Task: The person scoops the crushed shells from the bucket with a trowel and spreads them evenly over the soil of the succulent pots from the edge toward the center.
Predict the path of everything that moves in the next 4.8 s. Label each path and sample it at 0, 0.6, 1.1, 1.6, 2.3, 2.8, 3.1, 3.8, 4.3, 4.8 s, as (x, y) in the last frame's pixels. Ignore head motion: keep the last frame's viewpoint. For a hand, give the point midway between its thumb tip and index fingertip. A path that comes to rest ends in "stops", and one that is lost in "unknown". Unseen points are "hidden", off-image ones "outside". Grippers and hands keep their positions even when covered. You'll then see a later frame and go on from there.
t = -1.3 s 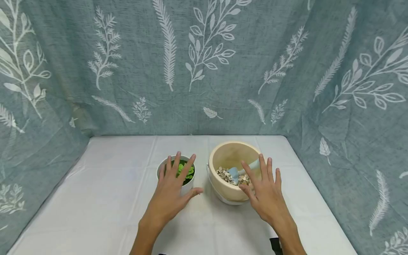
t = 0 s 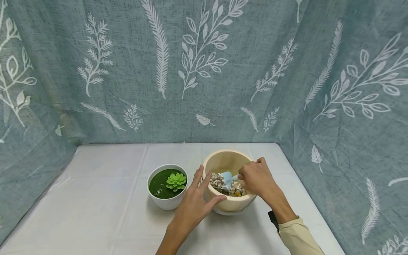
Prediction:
light blue trowel: (229, 178) (241, 174) (237, 172) (203, 181) (181, 189) (173, 192) (173, 187) (218, 160) (233, 170) (230, 174)
left hand: (210, 182) (209, 182) (196, 181) (156, 184) (154, 184) (154, 184) (153, 184) (169, 178) (208, 184) (208, 184)
right hand: (232, 177) (244, 172) (242, 171) (209, 178) (189, 180) (178, 175) (180, 174) (224, 160) (234, 165) (229, 168)

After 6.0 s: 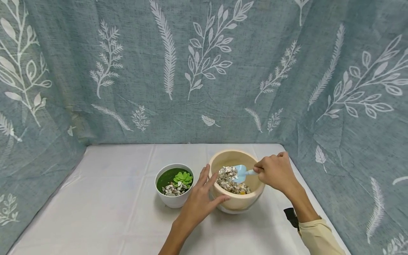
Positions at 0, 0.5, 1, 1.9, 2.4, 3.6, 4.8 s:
light blue trowel: (242, 174) (247, 172) (228, 170) (175, 176) (179, 168) (241, 179) (241, 177)
left hand: (215, 182) (215, 181) (180, 175) (160, 181) (159, 179) (214, 178) (215, 178)
right hand: (245, 169) (250, 167) (232, 167) (184, 172) (189, 164) (238, 170) (244, 170)

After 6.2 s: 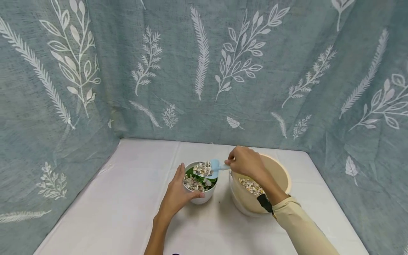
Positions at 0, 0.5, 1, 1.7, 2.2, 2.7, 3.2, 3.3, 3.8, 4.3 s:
light blue trowel: (215, 168) (205, 167) (205, 160) (250, 160) (267, 175) (259, 179) (260, 175) (261, 173) (268, 169) (233, 165)
left hand: (186, 176) (186, 176) (185, 177) (187, 176) (229, 176) (237, 181) (237, 182) (237, 182) (235, 181) (200, 172)
right hand: (217, 162) (206, 166) (208, 157) (258, 156) (264, 167) (261, 174) (264, 167) (265, 166) (276, 162) (239, 155)

